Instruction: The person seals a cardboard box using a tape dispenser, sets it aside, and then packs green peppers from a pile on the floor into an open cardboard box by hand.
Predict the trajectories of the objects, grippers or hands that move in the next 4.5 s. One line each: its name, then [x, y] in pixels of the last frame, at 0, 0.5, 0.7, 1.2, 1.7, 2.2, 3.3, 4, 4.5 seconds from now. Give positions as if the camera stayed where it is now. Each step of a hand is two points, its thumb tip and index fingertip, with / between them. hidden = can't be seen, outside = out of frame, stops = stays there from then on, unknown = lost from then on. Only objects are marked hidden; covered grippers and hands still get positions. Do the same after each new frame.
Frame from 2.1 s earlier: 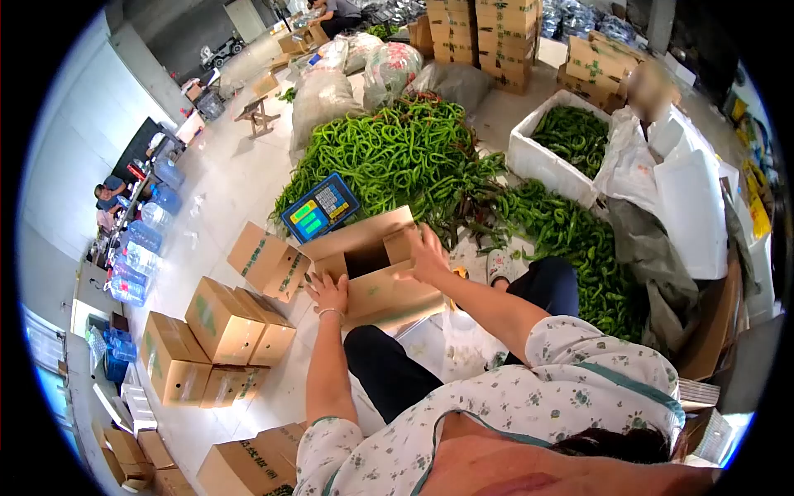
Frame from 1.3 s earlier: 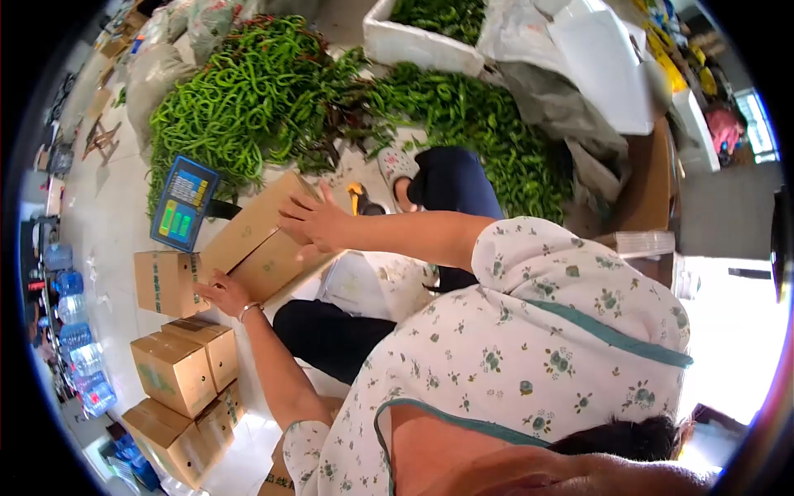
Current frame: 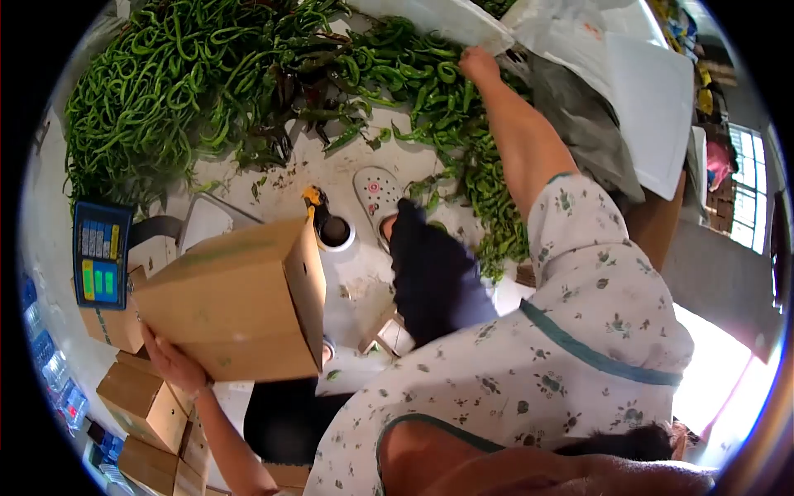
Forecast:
brown cardboard box with green print: [236, 304] [238, 292] [238, 290] [239, 285] stops
green pepper: [466, 64] [449, 46] hidden hidden hidden hidden hidden hidden hidden
right hand: [456, 59]/[460, 62] [451, 54]/[455, 53] outside [405, 83]/[418, 75] [361, 37]/[357, 30] [414, 99]/[417, 93] [345, 73]/[351, 48] [384, 88]/[394, 73] [388, 65]/[390, 64]

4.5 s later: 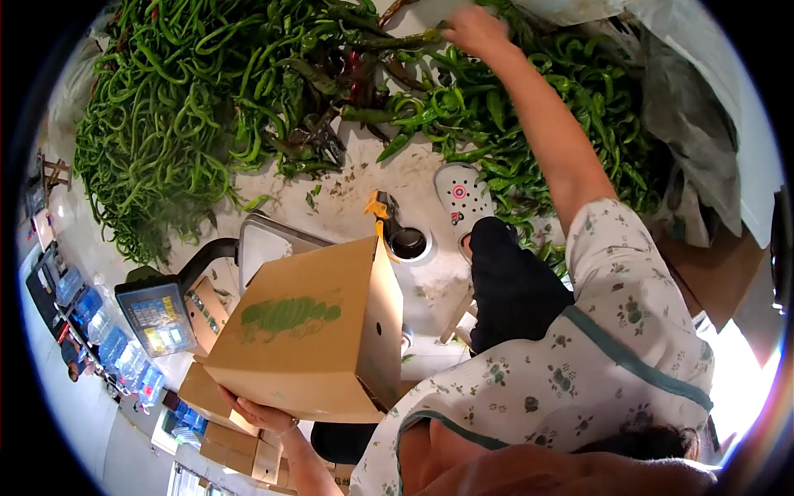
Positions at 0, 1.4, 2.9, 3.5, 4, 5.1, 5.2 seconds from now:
long dark green pepper: [368, 115] [368, 115] [368, 115] [406, 124] [383, 107] stops
green pepper: hidden hidden hidden hidden [448, 98] [608, 31] hidden
right hand: [452, 36]/[454, 33] [406, 135]/[393, 102] [504, 148]/[499, 144] [446, 140]/[444, 122] [454, 106]/[449, 87] outside [510, 54]/[506, 48]

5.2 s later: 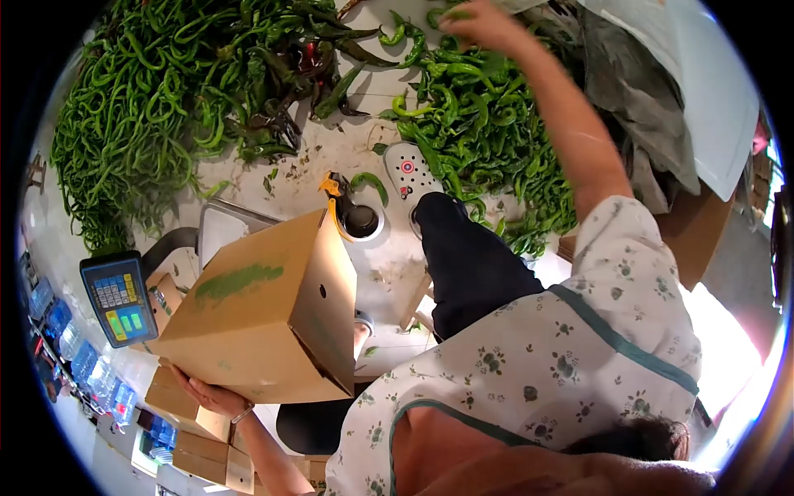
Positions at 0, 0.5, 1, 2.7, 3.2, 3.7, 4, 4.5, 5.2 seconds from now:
large green pepper: hidden hidden hidden [467, 33] [517, 56] [602, 85] hidden hidden hidden
right hand: [446, 29]/[444, 26] [414, 95]/[418, 74] outside [486, 31]/[488, 31] [534, 77]/[530, 64] [567, 49]/[555, 42] [527, 99]/[515, 83] [535, 92]/[534, 65] [490, 141]/[494, 116]

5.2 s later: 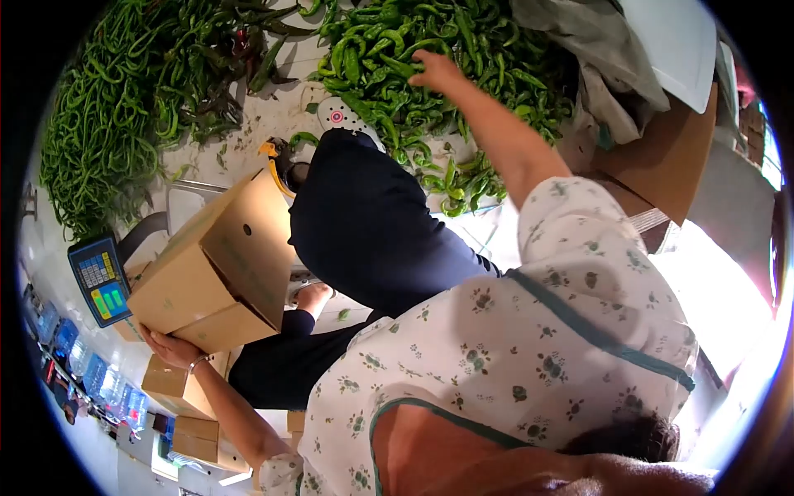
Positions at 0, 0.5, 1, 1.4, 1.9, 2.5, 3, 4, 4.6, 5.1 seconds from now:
right hand: [412, 79]/[416, 55] [472, 56]/[477, 42] [460, 85]/[452, 66] [434, 32]/[452, 18] outside [467, 59]/[474, 52] outside outside [432, 4]/outside [459, 39]/[468, 35]

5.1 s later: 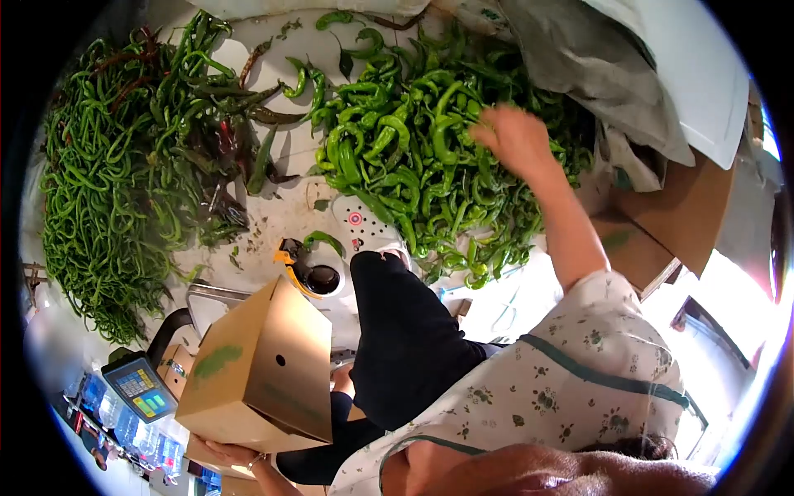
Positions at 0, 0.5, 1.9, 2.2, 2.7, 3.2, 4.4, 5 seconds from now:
brown cardboard box with green print: [258, 370] [256, 372] [253, 378] [252, 372] [258, 368] [254, 367] [237, 378] [239, 385]
right hand: [476, 132]/[485, 121] [406, 30]/[403, 20] [319, 111]/[317, 78] [336, 122]/[345, 91] [485, 193]/[478, 167] [491, 108]/[507, 90] [449, 229]/[429, 217] [440, 229]/[430, 208]

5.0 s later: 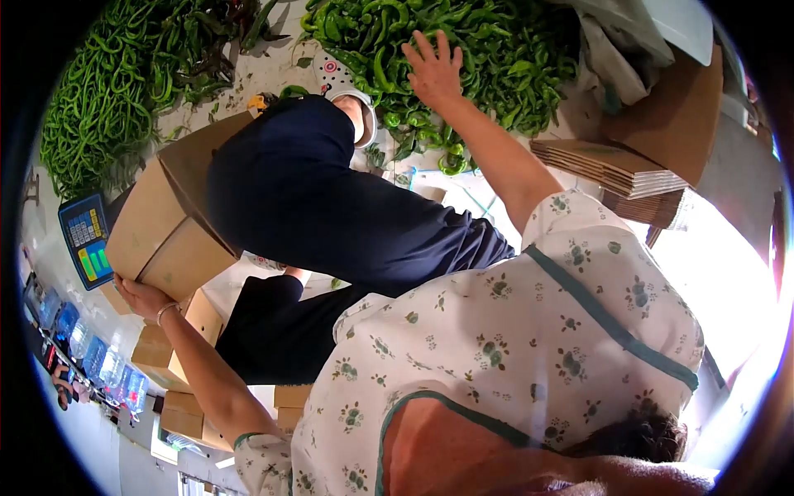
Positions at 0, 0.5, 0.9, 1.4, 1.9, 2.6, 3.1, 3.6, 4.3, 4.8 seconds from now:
brown cardboard box with green print: [174, 217] [170, 219] [174, 218] [178, 220] [180, 221] [178, 225] [181, 235] [177, 236] [167, 232] [163, 224]
yellow tape dispenser with tape roll: [262, 103] [262, 103] [262, 103] [262, 103] [262, 103] [262, 103] [262, 103] [273, 125] [144, 69] [73, 324]
right hand: [415, 74]/[405, 46] [402, 71]/[377, 49] [402, 68]/[375, 59] [386, 32]/[377, 26] [416, 19]/[403, 12] [322, 52]/[317, 40] [317, 30]/[314, 20] [277, 135]/[264, 134] [161, 29]/[169, 8] [84, 328]/[43, 286]

